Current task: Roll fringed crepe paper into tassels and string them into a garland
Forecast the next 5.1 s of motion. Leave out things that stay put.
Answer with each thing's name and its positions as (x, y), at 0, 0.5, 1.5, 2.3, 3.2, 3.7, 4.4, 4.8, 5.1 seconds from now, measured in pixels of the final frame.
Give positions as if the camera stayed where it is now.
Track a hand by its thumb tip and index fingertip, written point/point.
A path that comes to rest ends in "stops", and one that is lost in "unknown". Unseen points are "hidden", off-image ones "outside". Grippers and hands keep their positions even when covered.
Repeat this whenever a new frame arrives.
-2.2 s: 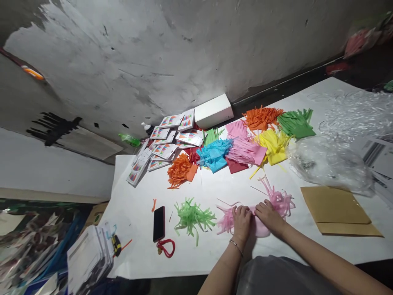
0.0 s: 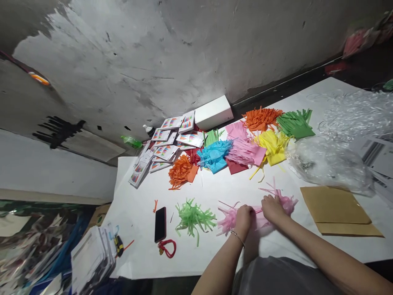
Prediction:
pink fringed crepe paper: (258, 211) (258, 210) hidden (290, 228) (310, 226) (316, 212) (281, 225) (274, 230) (267, 248)
left hand: (250, 212)/(254, 213) (255, 212)/(255, 214) (256, 224)/(254, 211) (304, 225)/(299, 228) (309, 168)/(314, 169) (319, 176)/(312, 177) (282, 225)/(276, 223) (270, 248)/(266, 247) (268, 258)/(263, 249)
right hand: (260, 207)/(262, 202) (260, 209)/(259, 211) unknown

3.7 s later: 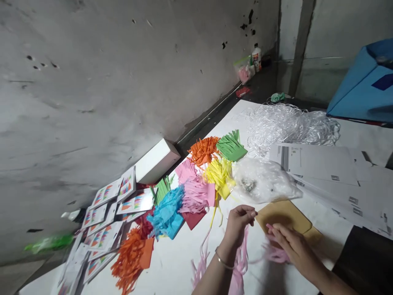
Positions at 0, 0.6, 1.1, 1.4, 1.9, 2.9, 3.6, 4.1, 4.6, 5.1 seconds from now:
pink fringed crepe paper: (276, 246) outside outside outside outside outside stops
left hand: (257, 211)/(255, 211) outside outside outside outside outside outside (218, 277)/(223, 281) (218, 275)/(221, 279) (219, 273)/(220, 279)
right hand: (274, 231)/(269, 238) outside outside outside outside (243, 288)/(239, 288) (244, 294)/outside (232, 263)/(237, 262) (234, 258)/(237, 258) (235, 279)/(227, 282)

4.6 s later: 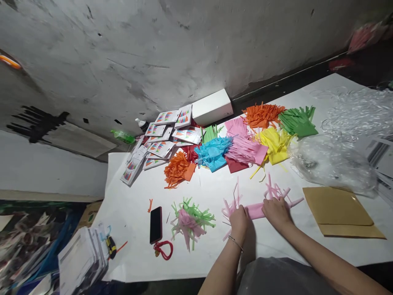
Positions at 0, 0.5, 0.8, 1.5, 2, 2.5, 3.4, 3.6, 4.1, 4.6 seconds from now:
left hand: (245, 208)/(244, 212) (245, 207)/(243, 211) (252, 218)/(254, 213) (241, 213)/(242, 214) (249, 218)/(251, 216) (244, 218)/(246, 221) (250, 218)/(249, 219) (250, 219)/(248, 221) (246, 215)/(247, 216) (253, 218)/(255, 220)
right hand: (263, 205)/(266, 206) (261, 216)/(252, 214) (262, 216)/(256, 215) (264, 204)/(263, 206) (255, 214)/(255, 217) (265, 208)/(264, 210) (253, 215)/(254, 219) (262, 214)/(261, 217) (266, 211)/(264, 214) (257, 215)/(256, 218)

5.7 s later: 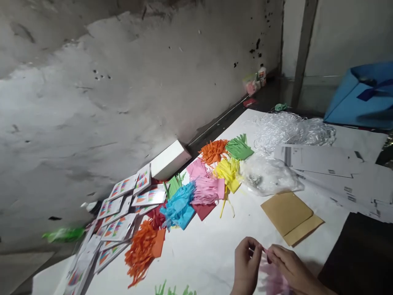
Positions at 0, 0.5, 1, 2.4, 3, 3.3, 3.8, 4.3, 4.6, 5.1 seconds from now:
pink fringed crepe paper: (270, 269) hidden hidden outside outside outside outside outside outside outside
left hand: (260, 242)/(260, 250) (259, 185)/(263, 185) (258, 188)/(261, 193) outside outside outside outside outside (183, 271)/(182, 263) (206, 216)/(198, 209)

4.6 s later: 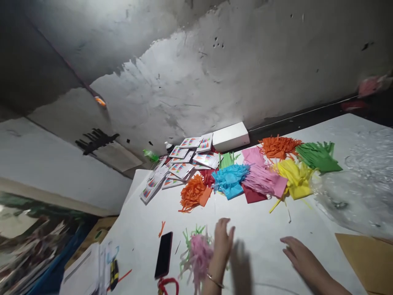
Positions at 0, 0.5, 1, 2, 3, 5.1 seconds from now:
stack of red fringed paper: (254, 193) (255, 188) (257, 197) (271, 273) (271, 280) (255, 179)
left hand: (230, 227)/(229, 220) (253, 198)/(247, 189) (256, 203)/(252, 203) (266, 274)/(271, 264) (263, 272)/(270, 267) (264, 198)/(261, 195)
right hand: (285, 244)/(280, 239) (282, 185)/(275, 181) (270, 209)/(259, 205) (269, 271)/(266, 268) (267, 271)/(274, 282) unknown

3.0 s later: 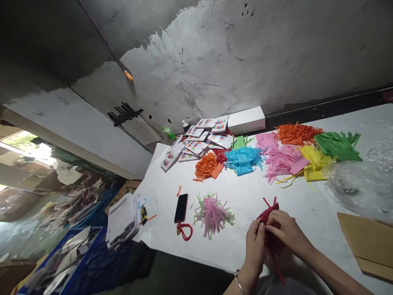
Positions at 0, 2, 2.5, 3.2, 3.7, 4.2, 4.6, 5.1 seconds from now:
stack of red fringed paper: (269, 229) (265, 160) stops
red fringed crepe paper sheet: hidden hidden (292, 212) (298, 236) (278, 227) (273, 226) (275, 227) (276, 228)
left hand: (263, 221)/(269, 221) (272, 175)/(269, 173) unknown

